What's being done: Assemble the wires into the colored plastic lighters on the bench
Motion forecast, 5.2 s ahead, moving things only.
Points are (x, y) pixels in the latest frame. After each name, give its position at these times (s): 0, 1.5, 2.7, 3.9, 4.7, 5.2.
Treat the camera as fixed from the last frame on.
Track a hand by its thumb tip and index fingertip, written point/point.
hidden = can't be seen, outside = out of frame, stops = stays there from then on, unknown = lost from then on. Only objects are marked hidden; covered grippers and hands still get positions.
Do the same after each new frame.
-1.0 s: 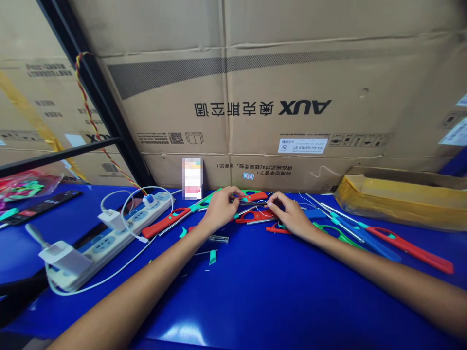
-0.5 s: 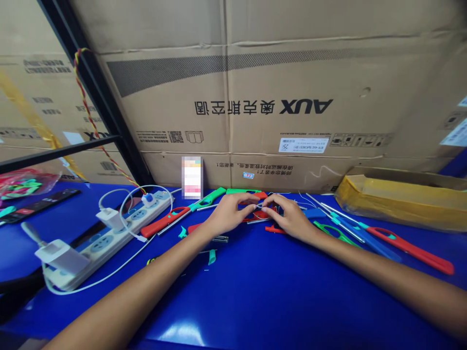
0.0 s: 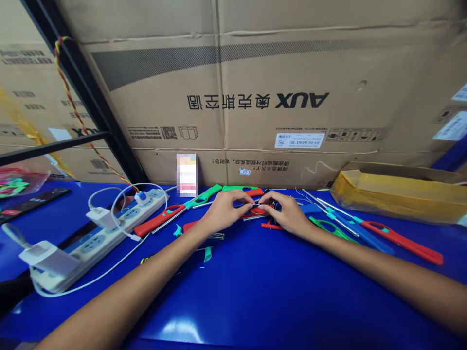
left hand: (252, 205)/(256, 206) (255, 201)/(255, 202) (253, 199)/(250, 198) (257, 204)/(253, 205) (259, 206)/(255, 208) (261, 205)/(259, 205)
right hand: (261, 206)/(260, 206) (263, 195)/(258, 194) (261, 200)/(258, 191) (258, 204)/(255, 199) (258, 203)/(258, 200) (260, 202)/(260, 199)

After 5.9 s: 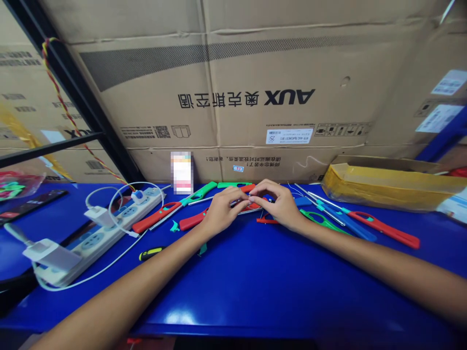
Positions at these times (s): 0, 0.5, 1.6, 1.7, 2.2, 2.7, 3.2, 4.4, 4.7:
right hand: (249, 198)/(250, 197) (249, 203)/(248, 203) (248, 201)/(246, 200) (250, 196)/(249, 196) (256, 199)/(252, 197) (255, 202)/(250, 202) (259, 203)/(256, 206) (258, 205)/(255, 207) (263, 200)/(259, 203)

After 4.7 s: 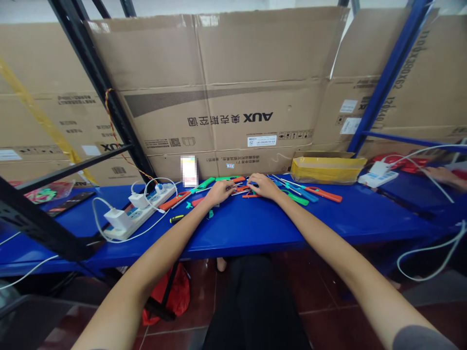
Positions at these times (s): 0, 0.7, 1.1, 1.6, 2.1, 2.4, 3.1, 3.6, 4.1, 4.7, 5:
thin wire with small black igniter piece: (244, 184) (247, 183) (251, 181) (253, 181) (256, 180) (255, 182) (256, 181) (252, 178) (252, 181) stops
left hand: (236, 188)/(237, 190) (235, 183)/(236, 188) (236, 184)/(237, 187) (235, 184)/(239, 182) (251, 184)/(253, 176) (246, 186)/(251, 187) (235, 185)/(243, 186) (237, 184)/(243, 184) (235, 182)/(239, 183) stops
right hand: (249, 185)/(247, 187) (251, 184)/(247, 185) (256, 184)/(252, 186) (258, 182)/(255, 180) (258, 184)/(255, 184) (257, 186)/(256, 189) (259, 188)/(259, 189) (259, 181)/(257, 181) (257, 185)/(253, 185) (254, 183)/(251, 184) (252, 183)/(249, 184)

